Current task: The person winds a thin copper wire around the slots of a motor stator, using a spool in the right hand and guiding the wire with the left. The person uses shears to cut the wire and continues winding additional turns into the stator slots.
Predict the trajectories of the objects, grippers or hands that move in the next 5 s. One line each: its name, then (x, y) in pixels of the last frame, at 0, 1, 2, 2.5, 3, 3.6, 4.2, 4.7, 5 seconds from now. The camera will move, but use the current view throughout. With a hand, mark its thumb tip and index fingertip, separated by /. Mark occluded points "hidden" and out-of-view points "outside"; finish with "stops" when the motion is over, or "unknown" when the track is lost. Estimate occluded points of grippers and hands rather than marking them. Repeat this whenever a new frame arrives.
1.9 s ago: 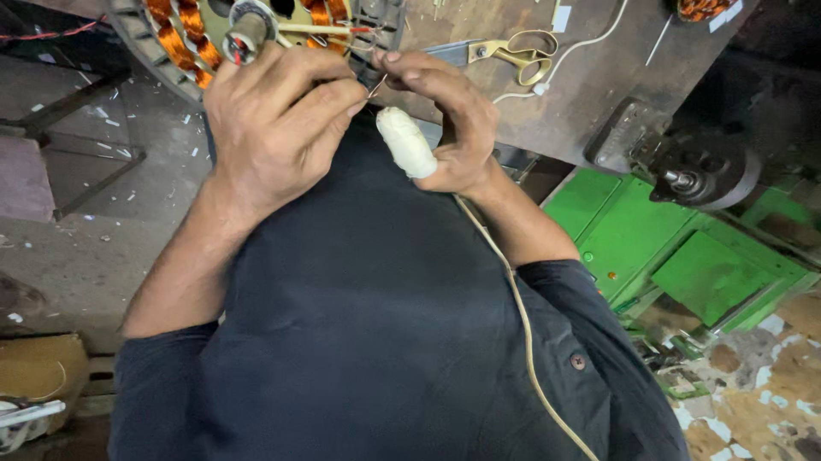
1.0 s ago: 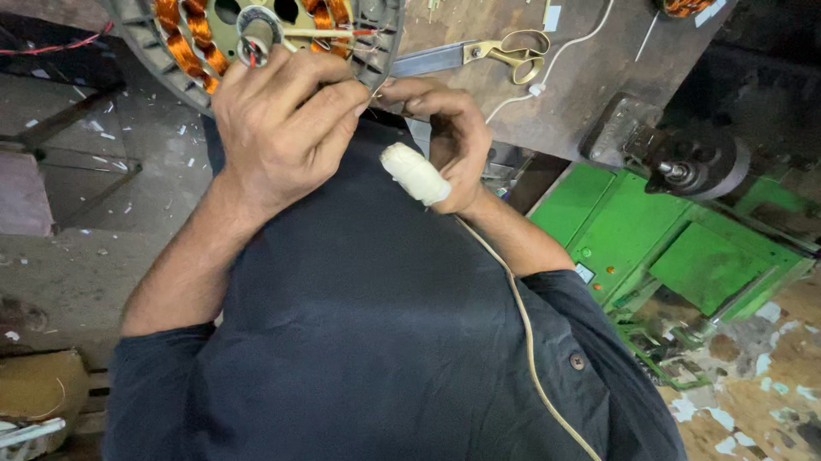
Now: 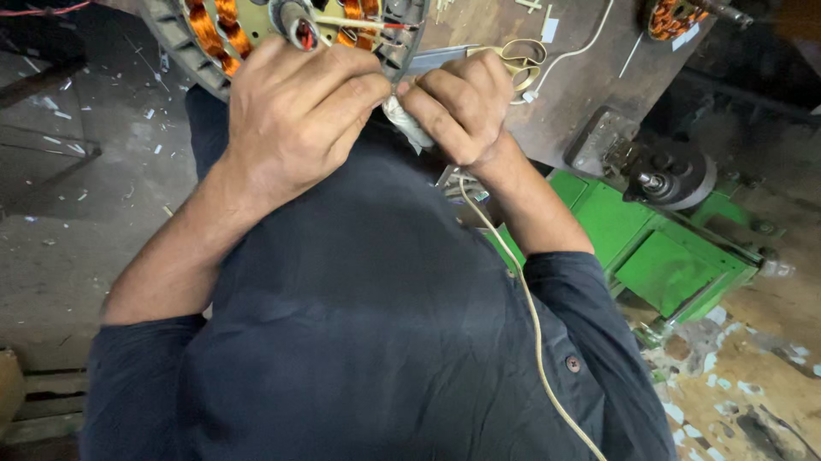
large shears with brass handles: (467, 55) (467, 55) (467, 55) (467, 55) (467, 55) (467, 55) (467, 55) (480, 52) (483, 63)
thin copper lead wire: (394, 90) (398, 81) (408, 95) (412, 97) (409, 92) (408, 86) (413, 107) (397, 94) (374, 98)
left hand: (371, 92)/(379, 89) (364, 99)/(374, 88) (374, 96)/(379, 90) (377, 96)/(382, 89) (377, 92)/(381, 89) (375, 91)/(380, 88) (379, 87)/(384, 80) (380, 81)/(377, 89) (365, 93)/(357, 98)
right hand: (399, 91)/(403, 79) (406, 96)/(408, 88) (418, 111)/(415, 98) (420, 113)/(430, 89) (415, 100)/(422, 89) (424, 104)/(452, 76) (434, 80)/(414, 99) (488, 52)/(492, 17) (519, 51)/(524, 20)

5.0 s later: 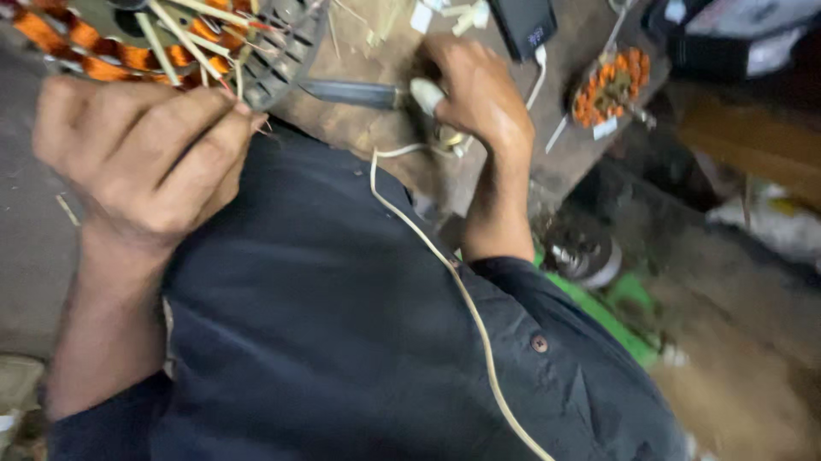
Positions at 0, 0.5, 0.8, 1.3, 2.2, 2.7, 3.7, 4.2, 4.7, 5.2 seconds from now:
large shears with brass handles: (400, 99) (405, 65) (410, 94) (393, 130) (290, 90) (279, 89) (315, 69) (262, 81) (290, 92) (280, 82)
thin copper lead wire: (260, 119) (180, 42) (180, 20) (195, 53) (183, 66) (174, 77) (166, 100) (163, 102) (164, 93) (171, 99)
left hand: (252, 113)/(241, 117) (179, 59)/(167, 64) (175, 32)/(156, 40) (192, 63)/(171, 71) (183, 76)/(164, 91) (171, 85)/(153, 100) (165, 109)/(148, 125) (159, 107)/(147, 126) (158, 106)/(146, 125) (163, 114)/(155, 129)
right hand: (427, 91)/(431, 65) (455, 115)/(441, 82) (455, 143)/(446, 122) (450, 130)/(410, 127) (315, 89)/(321, 123) (346, 133)/(325, 106) (373, 59)/(367, 78) (319, 135)/(306, 113) (331, 128)/(318, 114) (318, 96)/(328, 116)

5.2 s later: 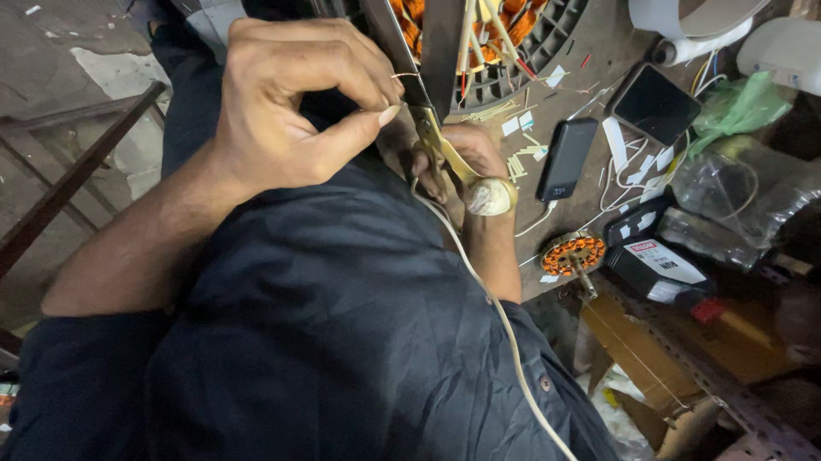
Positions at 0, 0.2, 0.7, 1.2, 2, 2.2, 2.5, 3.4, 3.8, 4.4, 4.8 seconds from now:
large shears with brass handles: (425, 120) (427, 120) (467, 190) (543, 213) (534, 206) (532, 207) (523, 212) (532, 213) (506, 209) (452, 188) (453, 164)
thin copper lead wire: (402, 102) (401, 102) (451, 168) (526, 86) hidden hidden hidden hidden hidden hidden hidden
left hand: (376, 102)/(367, 111) (377, 106)/(365, 112) (425, 172)/(427, 187) (511, 158)/(499, 144) (455, 170)/(471, 127) (468, 156)/(493, 112) (472, 215)/(470, 205) (538, 102)/(558, 105) (512, 93)/(550, 88) (482, 124)/(477, 120) (470, 125)/(474, 127)
right hand: (449, 156)/(422, 163) (490, 161)/(427, 151) (460, 205)/(467, 188) (518, 200)/(518, 193) (527, 196)/(517, 189) (528, 198)/(517, 191) (529, 202)/(515, 195) (552, 205)/(523, 195) (551, 220)/(511, 211) (523, 231)/(462, 215) (517, 239)/(474, 180)

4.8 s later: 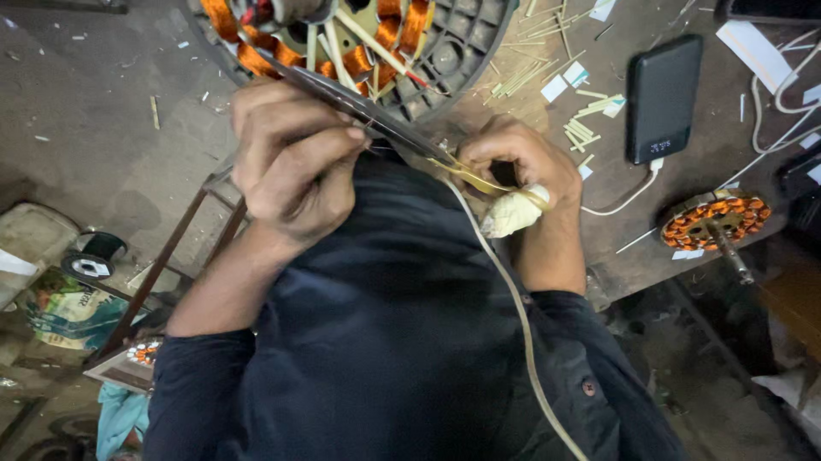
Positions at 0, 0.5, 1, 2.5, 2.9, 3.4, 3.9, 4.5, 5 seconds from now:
large shears with brass handles: (434, 155) (416, 146) (417, 145) (503, 183) (453, 164) (429, 158) (480, 148) (574, 71) (578, 52)
left hand: (373, 126)/(352, 133) (380, 131)/(363, 133) (378, 127)/(362, 130) (366, 132)/(374, 139) (383, 162)/(378, 151) (390, 173)/(382, 156) (388, 174)/(394, 152) (353, 108)/(359, 82) (531, 7)/(494, 34)
right hand: (525, 216)/(472, 163) (455, 187)/(439, 175) (464, 218)/(432, 171) (550, 225)/(515, 187) (551, 207)/(484, 171) (460, 193)/(435, 172) (481, 173)/(481, 138) (574, 78)/(554, 90) (536, 116)/(556, 106)

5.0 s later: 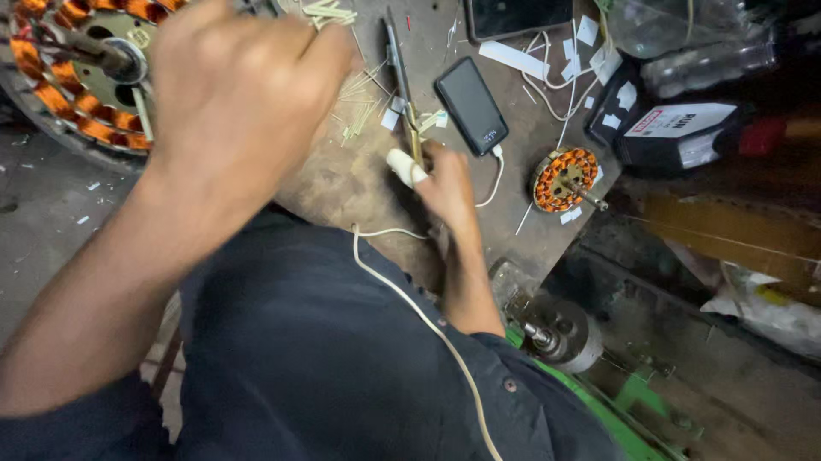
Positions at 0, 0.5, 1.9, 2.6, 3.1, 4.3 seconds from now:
large shears with brass handles: (408, 113) (432, 102) stops
left hand: (313, 73)/(296, 93) (406, 170)/(441, 110) (388, 212)/(386, 200) (295, 129)/(290, 100) (264, 121)/(276, 102) (249, 118)/(259, 103)
right hand: (402, 164)/(415, 154) (419, 147)/(438, 140) (395, 131)/(385, 91) (332, 126)/(336, 100) (320, 134)/(321, 100) (337, 137)/(321, 101)

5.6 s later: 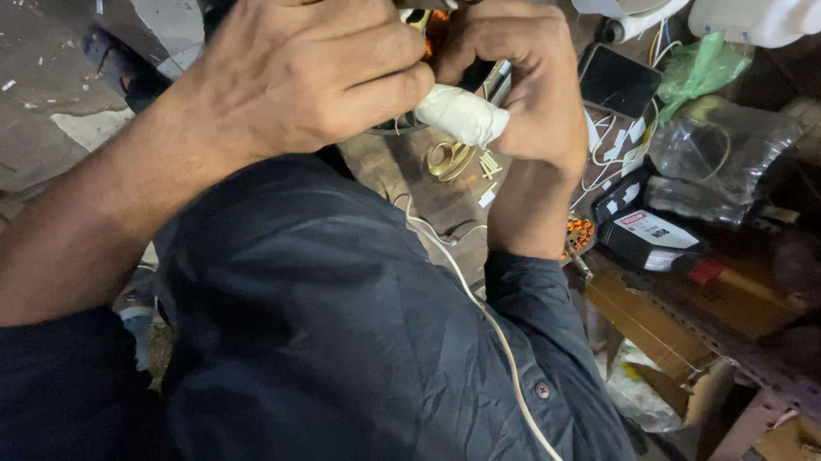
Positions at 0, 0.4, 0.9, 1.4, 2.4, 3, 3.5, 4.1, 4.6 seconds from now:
left hand: (402, 77)/(405, 69) (380, 68)/(393, 56) (373, 72)/(389, 69) (383, 70)/(407, 62) (372, 89)/(399, 54) (376, 95)/(381, 43) (369, 66)/(380, 39) (360, 62)/(372, 57) (344, 89)/(354, 80)
right hand: (427, 119)/(450, 82) (423, 104)/(446, 68) (433, 94)/(454, 73) (444, 109)/(469, 82) (436, 110)/(448, 73) (393, 100)/(405, 52) (402, 78)/(419, 47) (387, 118)/(397, 75) (383, 123)/(391, 83)

